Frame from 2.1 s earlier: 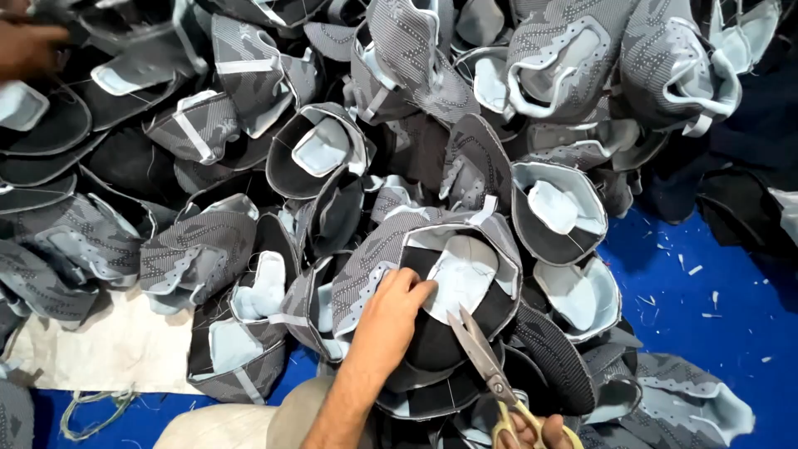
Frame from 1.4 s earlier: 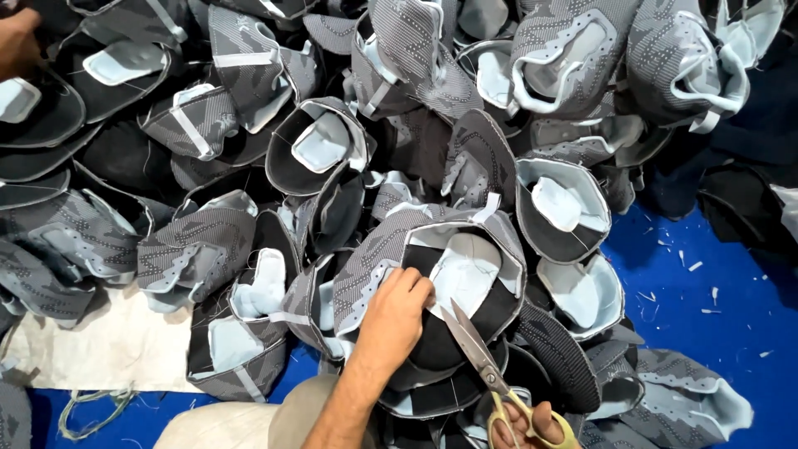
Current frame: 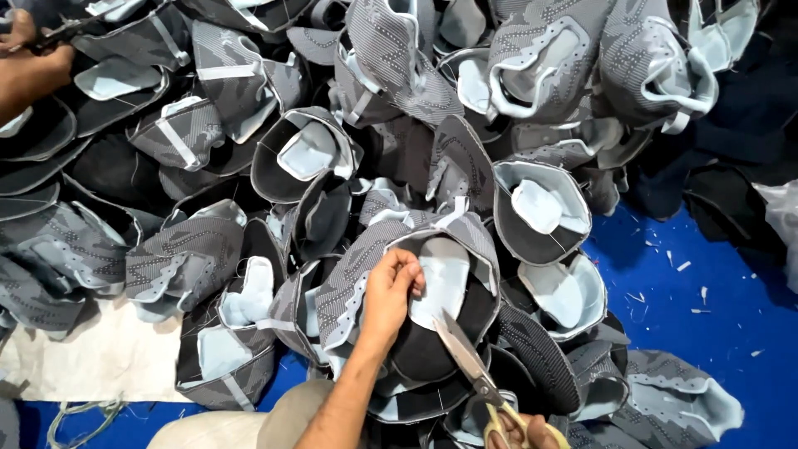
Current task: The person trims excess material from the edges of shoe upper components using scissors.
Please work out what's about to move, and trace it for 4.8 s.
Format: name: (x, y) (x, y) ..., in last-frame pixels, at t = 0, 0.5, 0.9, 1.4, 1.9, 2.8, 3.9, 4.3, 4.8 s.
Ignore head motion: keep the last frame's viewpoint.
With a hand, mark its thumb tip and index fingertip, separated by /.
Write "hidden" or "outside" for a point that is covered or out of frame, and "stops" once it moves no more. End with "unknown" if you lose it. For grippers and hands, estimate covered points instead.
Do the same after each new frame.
large scissors with yellow handles: (485, 387) (490, 357) (495, 366) (489, 379) (486, 388) (506, 370) (499, 362) (491, 360) (514, 380)
grey knit shoe upper: (439, 297) (448, 304) (449, 304) (447, 298) (446, 298) (452, 309) stops
left hand: (416, 265)/(419, 269) (432, 282)/(433, 286) (433, 281)/(434, 287) (279, 258)/(265, 242) (439, 279)/(433, 272) (453, 290)/(444, 285) (448, 288)/(440, 286) (441, 289)/(435, 286) (439, 303)/(432, 288)
right hand: (535, 419)/(497, 419) (533, 393)/(505, 419) (540, 388)/(505, 413) (535, 421)/(512, 438) (530, 425)/(505, 440) (548, 412)/(515, 430) (537, 402)/(511, 424) (541, 392)/(512, 422) (565, 427)/(527, 441)

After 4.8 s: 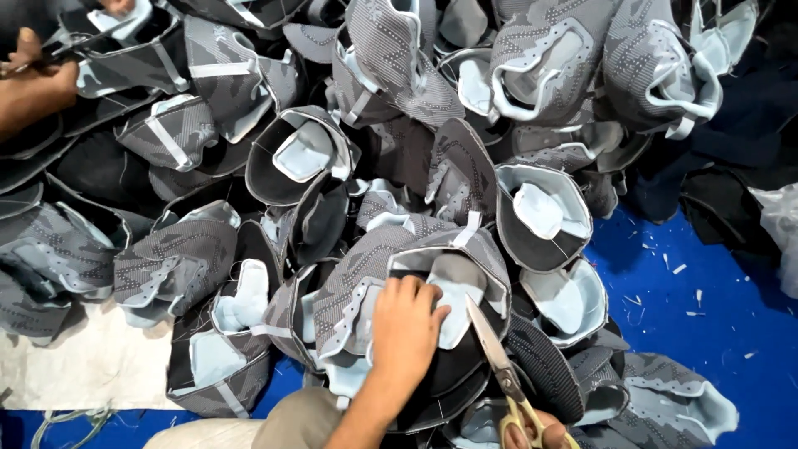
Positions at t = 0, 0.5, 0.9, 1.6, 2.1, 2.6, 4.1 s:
large scissors with yellow handles: (509, 382) (521, 390) (544, 397) (511, 385) (500, 391) (489, 381) (510, 380)
grey knit shoe upper: (449, 312) (458, 307) (457, 278) (456, 268) stops
left hand: (436, 306)/(429, 291) (439, 293)/(408, 245) (419, 291)/(428, 277) (436, 325)/(431, 291) (436, 307)/(430, 301) (431, 305)/(424, 299) (407, 310)/(411, 300)
right hand: (560, 429)/(522, 444) (529, 432)/(517, 423) (533, 438)/(531, 426) (558, 431)/(513, 433) (551, 431)/(497, 424) (548, 417)/(507, 441) (545, 441)/(509, 439)

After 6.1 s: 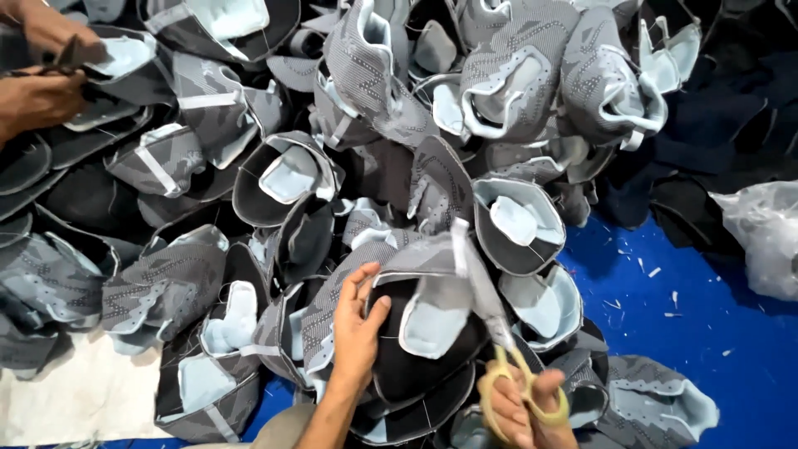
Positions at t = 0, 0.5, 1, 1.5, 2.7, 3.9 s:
large scissors with yellow handles: hidden (516, 398) (508, 341) (499, 359) (461, 383) (437, 373)
grey knit shoe upper: (431, 314) (446, 335) (411, 301) (390, 285) (403, 296) (402, 297)
left hand: (388, 304)/(377, 271) (386, 301)/(401, 297) (379, 292)/(382, 277) (412, 321)/(432, 313) (375, 308)/(369, 304) (358, 294)/(357, 277)

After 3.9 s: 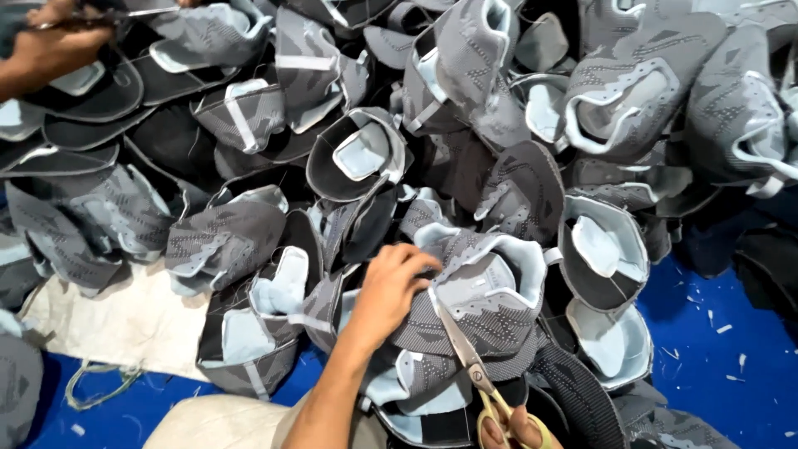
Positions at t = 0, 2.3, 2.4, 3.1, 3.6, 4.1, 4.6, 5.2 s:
large scissors with yellow handles: (480, 377) (519, 379) (515, 361) (547, 371) (528, 381) (544, 386) (527, 390) (505, 404)
grey knit shoe upper: (474, 297) (508, 306) (507, 311) (439, 243) stops
grey knit shoe upper: (421, 367) (421, 367) (421, 367) (421, 367) (403, 257) (496, 305) (506, 309) (499, 304)
left hand: (428, 282)/(432, 265) (463, 295)/(451, 266) (462, 302)/(455, 279) (410, 274)/(394, 229) (366, 272)/(347, 254) (429, 306)/(457, 295) (471, 347)/(480, 309) (465, 326)/(464, 314)
right hand: (523, 410)/(497, 435) outside/(508, 441) (551, 416)/(512, 411) (566, 426)/(534, 428) (506, 433)/(507, 427) (543, 443)/(532, 435) (536, 436)/(523, 445) (551, 441)/(503, 443)

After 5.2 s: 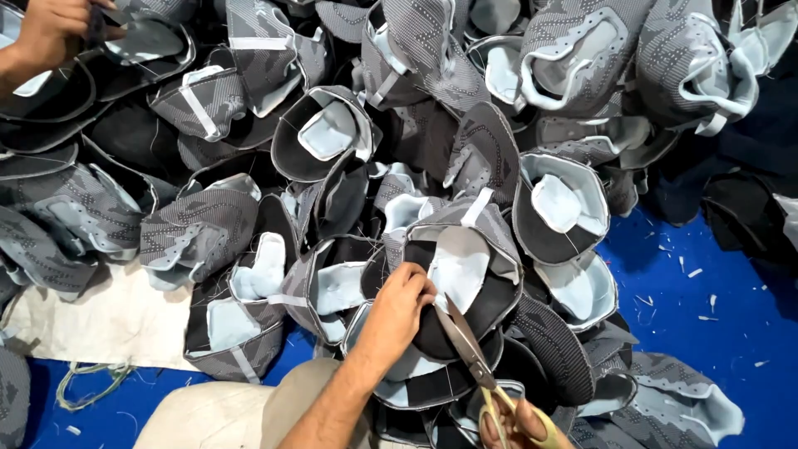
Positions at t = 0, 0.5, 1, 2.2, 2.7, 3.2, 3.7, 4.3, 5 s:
large scissors with yellow handles: (483, 374) (488, 367) (507, 355) (495, 340) (496, 338) (492, 344) (499, 355) (505, 357) (506, 364)
left hand: (433, 302)/(429, 290) (388, 263)/(391, 249) (456, 263)/(454, 259) (451, 267)/(445, 264) (452, 271)/(446, 268) (444, 274)/(443, 273) (450, 282)/(442, 267) (364, 261)/(356, 255) (445, 279)/(439, 249)
right hand: (528, 404)/(484, 412) (535, 401)/(503, 424) (548, 389)/(518, 414) (523, 375)/(504, 399) (520, 372)/(506, 392) (526, 379)/(505, 403) (538, 391)/(507, 416) (542, 398)/(515, 412) unknown

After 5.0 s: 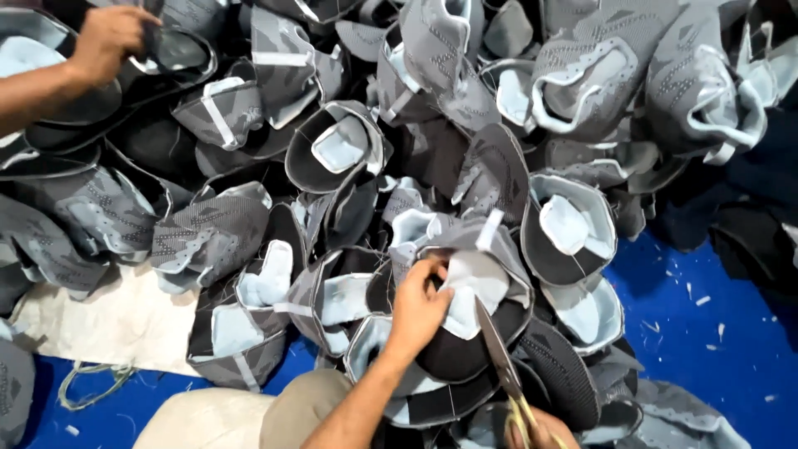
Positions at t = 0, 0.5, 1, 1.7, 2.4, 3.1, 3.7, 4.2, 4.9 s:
large scissors with yellow handles: (508, 384) (508, 388) (502, 393) (503, 389) (488, 387) (489, 376) (490, 385) (502, 391) (499, 386)
grey knit shoe upper: (471, 294) (454, 272) (456, 271) (459, 273) (458, 273) (461, 272) (461, 274) (466, 273) (471, 269)
left hand: (450, 295)/(445, 266) (436, 320)/(432, 288) (436, 313)/(435, 302) (433, 301)/(430, 290) (434, 297)/(426, 292) (430, 300)/(424, 295) (433, 305)/(426, 297) (441, 315)/(435, 306) (462, 262)/(458, 254)

